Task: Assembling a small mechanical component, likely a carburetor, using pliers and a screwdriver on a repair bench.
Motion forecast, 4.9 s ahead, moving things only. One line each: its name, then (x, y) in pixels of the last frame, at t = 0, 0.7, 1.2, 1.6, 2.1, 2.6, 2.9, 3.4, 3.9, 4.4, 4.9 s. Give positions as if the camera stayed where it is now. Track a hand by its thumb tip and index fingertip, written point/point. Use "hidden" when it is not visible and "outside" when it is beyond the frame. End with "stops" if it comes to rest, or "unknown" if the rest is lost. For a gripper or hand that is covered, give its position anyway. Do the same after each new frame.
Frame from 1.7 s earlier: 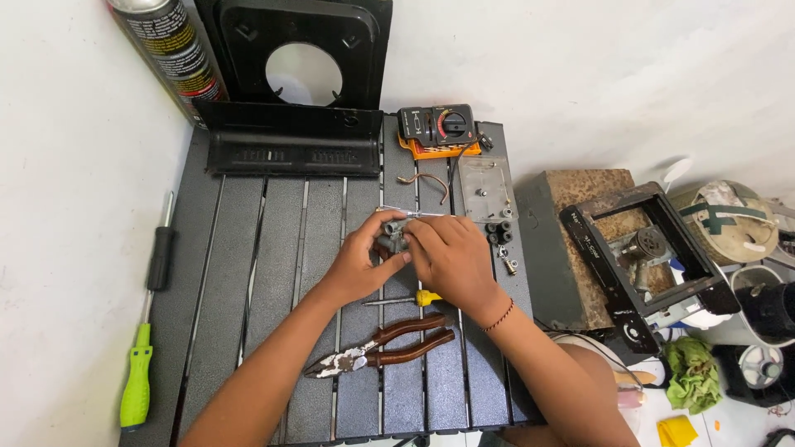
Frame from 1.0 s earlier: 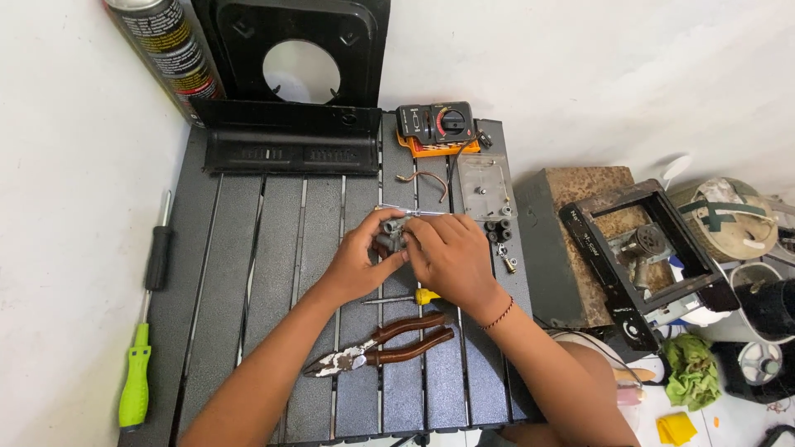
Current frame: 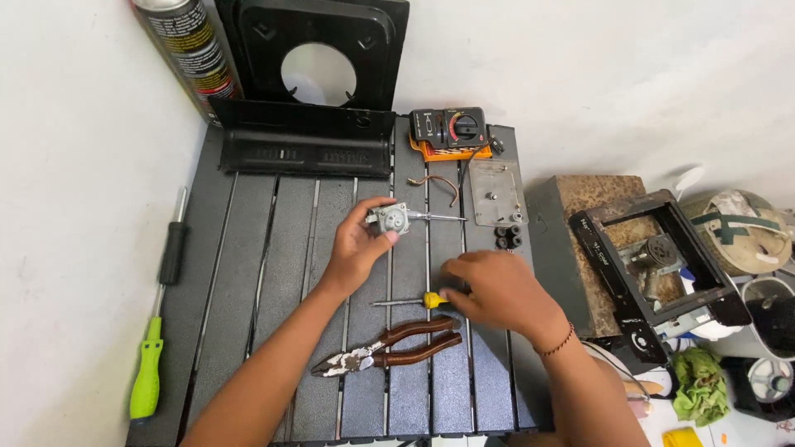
grey metal valve body: (390, 220) (385, 224) (388, 226) (387, 226) (387, 225) (387, 227) (385, 234) stops
yellow and black screwdriver: (432, 299) (469, 283) (447, 269) (445, 268) (446, 267) (448, 268) (458, 266) stops
left hand: (395, 236)/(391, 202) (380, 228)/(390, 206) (388, 236)/(396, 215) (390, 236)/(398, 217) (390, 235)/(397, 216) (391, 236)/(399, 216) (396, 239)/(399, 215) (402, 242)/(400, 217) stops
right hand: (451, 291)/(448, 278) (482, 285)/(474, 288) (452, 283)/(443, 257) (453, 281)/(443, 257) (453, 280)/(443, 256) (454, 280)/(444, 255) (466, 283)/(468, 259) (468, 275)/(467, 267) (471, 282)/(479, 266) (469, 274)/(466, 270) (467, 283)/(475, 265)

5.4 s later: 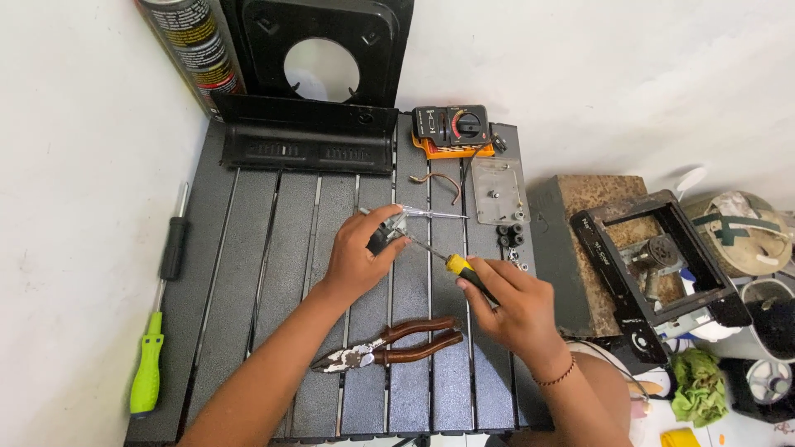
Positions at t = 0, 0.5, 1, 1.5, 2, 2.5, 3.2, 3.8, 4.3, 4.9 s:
grey metal valve body: (388, 231) (389, 231) (381, 215) (393, 223) (403, 235) (416, 245) (420, 244) (419, 246) (397, 229) (397, 228)
yellow and black screwdriver: (456, 264) (458, 267) (458, 268) (433, 288) (435, 310) stops
left hand: (405, 240)/(401, 210) (407, 238)/(404, 212) (402, 228)/(390, 200) (412, 243)/(390, 207) (416, 249)/(409, 218) (420, 260)/(421, 217) (421, 261)/(409, 211) (424, 269)/(427, 221) (410, 235)/(398, 209) (403, 228)/(399, 211)
right hand: (462, 280)/(465, 264) (464, 283)/(464, 271) (468, 272)/(458, 264) (438, 299)/(434, 285) (435, 270)/(437, 238) (417, 257)/(424, 223) (427, 260)/(434, 226) (433, 256)/(437, 223) (540, 257)/(537, 251) (536, 270)/(531, 261)

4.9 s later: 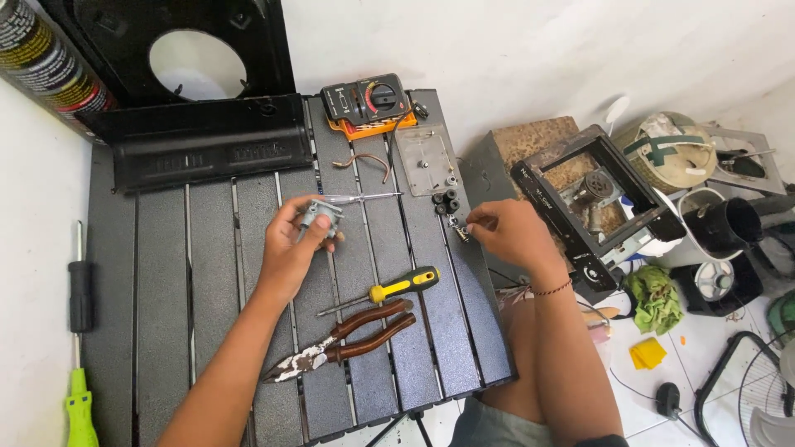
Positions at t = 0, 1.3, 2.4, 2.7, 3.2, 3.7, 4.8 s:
grey metal valve body: (320, 220) (315, 222) (322, 218) (330, 226) (350, 233) stops
left hand: (325, 219)/(322, 202) (323, 223)/(323, 200) (319, 229)/(319, 200) (329, 233)/(332, 210) (336, 230)/(359, 216) (349, 237)/(359, 220) (339, 233)/(349, 218)
right hand: (474, 231)/(468, 222) (461, 245)/(465, 237) (459, 223)/(457, 215) (462, 219)/(458, 214) (383, 233)/(376, 229) (370, 242)/(363, 239) (467, 213)/(462, 203)

